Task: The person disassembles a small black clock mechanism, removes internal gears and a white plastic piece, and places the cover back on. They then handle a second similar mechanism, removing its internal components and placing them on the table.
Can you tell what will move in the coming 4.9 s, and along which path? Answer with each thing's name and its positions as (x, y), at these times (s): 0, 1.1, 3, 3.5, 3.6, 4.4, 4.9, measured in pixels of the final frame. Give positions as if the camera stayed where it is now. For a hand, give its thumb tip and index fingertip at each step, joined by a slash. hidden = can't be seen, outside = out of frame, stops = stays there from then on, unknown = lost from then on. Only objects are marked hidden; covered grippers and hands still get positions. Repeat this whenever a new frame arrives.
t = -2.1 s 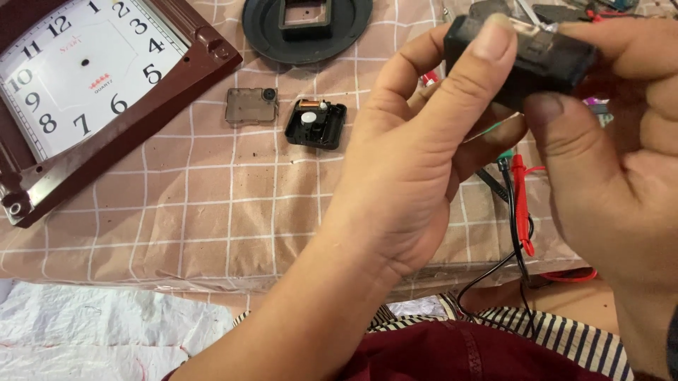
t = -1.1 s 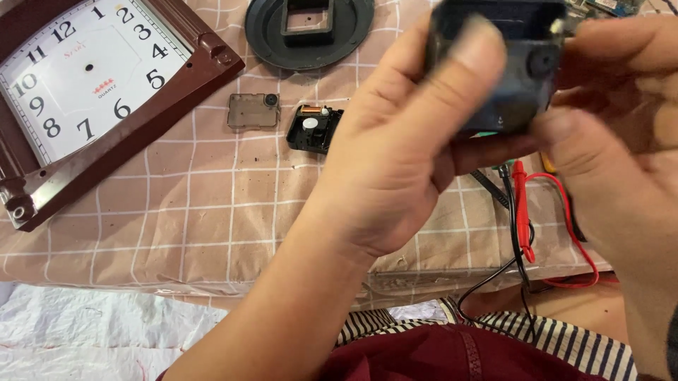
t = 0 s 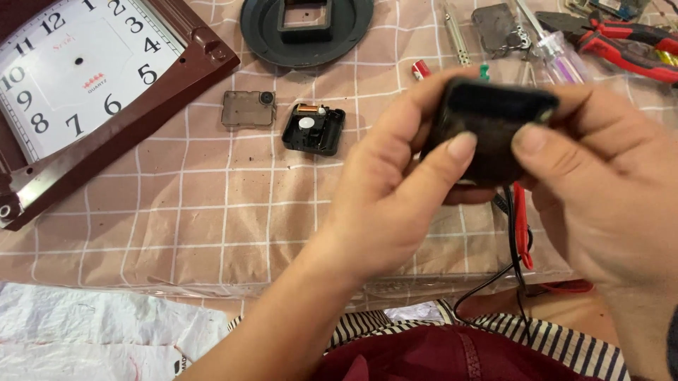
closed black clock mechanism with smoky cover: (494, 129) (173, 196) (173, 200) (173, 200) (173, 200) (173, 200) (29, 178)
small metal battery contact: (545, 114) (386, 200) hidden hidden hidden hidden hidden
left hand: (468, 147)/(471, 68) (146, 198)/(142, 179) unknown
right hand: (534, 143)/(524, 105) (427, 210)/(413, 188) (402, 232)/(391, 203) (403, 231)/(389, 202) (404, 230)/(390, 200) (398, 234)/(384, 202) (396, 237)/(383, 204)

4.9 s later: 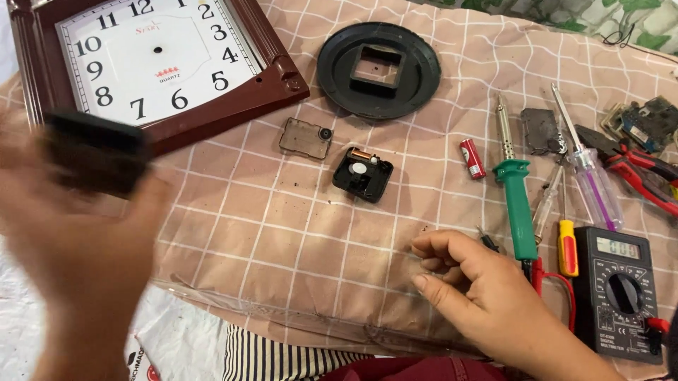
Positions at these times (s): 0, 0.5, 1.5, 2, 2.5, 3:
closed black clock mechanism with smoky cover: (97, 153) (163, 176) (172, 199) stops
left hand: (159, 167)/(32, 106) (190, 195)/(146, 156) (205, 213)/(127, 186) (180, 235)/(100, 198) (87, 204)/(68, 191) (300, 158)/(316, 105)
right hand: (424, 286)/(414, 249) (423, 283)/(413, 247) (424, 293)/(416, 252) (432, 303)/(418, 265) (404, 328)/(384, 278) (401, 330)/(388, 280)

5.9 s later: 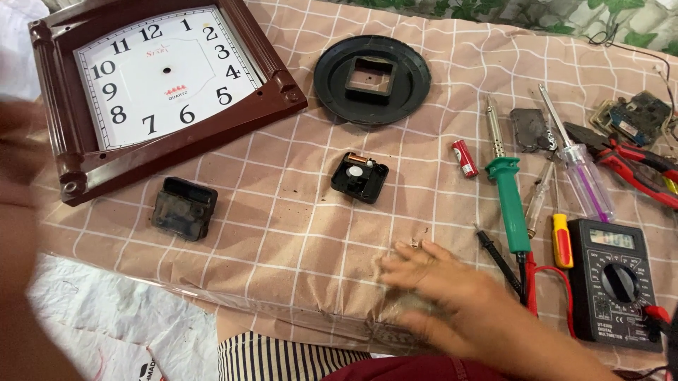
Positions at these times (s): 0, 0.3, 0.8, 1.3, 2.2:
open black clock mechanism housing: (359, 178) (359, 178) (359, 178) (359, 178) (418, 137)
translucent plastic cover with black knob: hidden (384, 251) (460, 259) (445, 180) hidden
white plastic gear: (355, 170) (355, 170) (355, 170) (355, 170) (411, 131)
small white rotor pinion: (370, 163) (370, 163) (370, 163) (370, 163) (436, 115)
copper coil assembly: (358, 159) (358, 159) (358, 159) (358, 159) (418, 106)
left hand: outside/(42, 118) (373, 253)/(385, 277) (453, 243)/(436, 279) (395, 186)/(320, 114) (451, 173)/(380, 75)
right hand: (404, 326)/(385, 283) (449, 316)/(448, 218) (487, 281)/(469, 238) (476, 194)/(470, 163) (458, 134)/(442, 119)

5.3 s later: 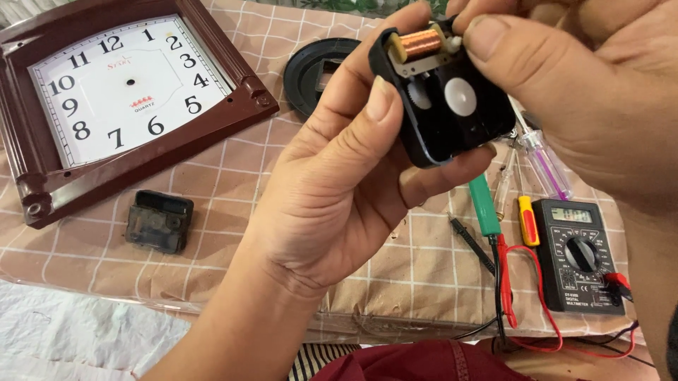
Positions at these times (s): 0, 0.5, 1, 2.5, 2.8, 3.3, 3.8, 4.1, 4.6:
open black clock mechanism housing: (443, 97) (421, 82) (398, 94) (409, 138) (401, 154) (380, 167) (357, 153) (333, 139) (328, 127)
white plastic gear: (460, 96) (436, 80) (417, 94) (417, 138) (409, 154) (405, 139) (402, 124) (400, 116) (386, 209)
small white rotor pinion: (453, 43) (426, 37) (395, 57) (409, 112) (402, 130) (383, 147) (358, 130) (328, 118) (323, 102)
copper coil assembly: (420, 45) (395, 40) (373, 66) (389, 116) (385, 135) (370, 148) (344, 133) (311, 122) (306, 107)
bunch of small black and white gears: (420, 94) (398, 82) (386, 103) (404, 152) (399, 167) (383, 182) (358, 164) (329, 151) (323, 142)
left hand: (389, 93)/(414, 17) (364, 84)/(389, 22) (364, 118)/(357, 43) (379, 151)/(381, 91) (377, 165)/(380, 113) (365, 170)/(365, 135) (335, 153)/(339, 120) (296, 139)/(302, 104) (278, 129)/(294, 82)

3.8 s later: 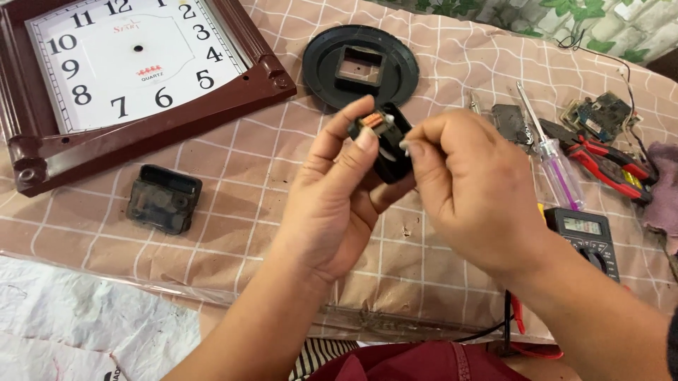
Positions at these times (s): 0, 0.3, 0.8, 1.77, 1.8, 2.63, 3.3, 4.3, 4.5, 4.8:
open black clock mechanism housing: (386, 142) (361, 127) (358, 113) (394, 129) (393, 129) (370, 134) (417, 118) (380, 123) (371, 115) (345, 121)
white plastic gear: (442, 115) (439, 106) (408, 199) stops
small white rotor pinion: (389, 119) (359, 104) (357, 86) hidden hidden (478, 163) hidden hidden (416, 200) (416, 200)
copper coil assembly: (373, 121) (338, 107) (336, 92) (386, 102) (385, 102) hidden hidden (381, 82) (394, 70) (418, 72)
bunch of small black and white gears: (387, 153) (358, 138) (354, 128) (395, 143) (395, 143) (365, 146) (412, 132) (384, 133) (373, 128) (345, 132)
left hand: (366, 140)/(369, 107) (326, 122)/(333, 87) (312, 110)/(328, 63) (365, 133)/(374, 76) (365, 133)/(373, 78) (333, 126)/(343, 96) (381, 116)/(389, 67) (342, 122)/(349, 72) (331, 119)/(337, 75) (301, 121)/(309, 86)
right hand: (419, 144)/(419, 148) (449, 109)/(441, 112) (416, 182)/(407, 173) (420, 105)/(415, 92) (420, 107)/(415, 92) (495, 170)/(494, 164) (495, 138)/(492, 125) (426, 129)/(430, 131) (430, 116)/(429, 123) (445, 116)/(445, 125)

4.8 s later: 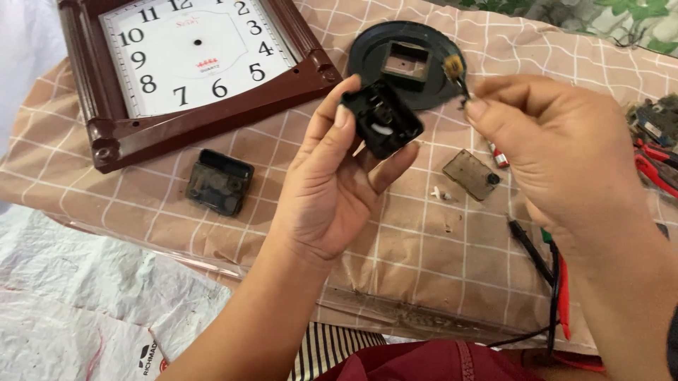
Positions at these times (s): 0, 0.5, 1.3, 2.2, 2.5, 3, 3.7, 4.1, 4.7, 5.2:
open black clock mechanism housing: (381, 119) (375, 124) (437, 180) (360, 70) (358, 173) (341, 185) (412, 83) (398, 98) (396, 104) (408, 113)
copper coil assembly: (457, 72) (416, 154) hidden (423, 160) stops
bunch of small black and white gears: (381, 129) (373, 134) hidden (465, 142) (513, 116) (538, 125) (517, 169) (467, 168) (453, 173) (429, 186)
left hand: (340, 117)/(349, 85) (335, 117)/(348, 90) (442, 204)/(454, 137) (303, 50)/(347, 27) (324, 155)/(349, 135) (307, 173)/(333, 151) (375, 65)/(418, 71) (364, 78)/(394, 81) (365, 82)/(390, 88) (373, 90)/(402, 93)
right hand: (481, 116)/(480, 125) (432, 174)/(442, 166) (434, 155)/(410, 161) (508, 89)/(463, 101) (593, 66)/(519, 65) (614, 90)/(542, 85) (559, 125)/(506, 133) (475, 152)/(447, 144) (490, 142)/(459, 139) (490, 144)/(471, 140)

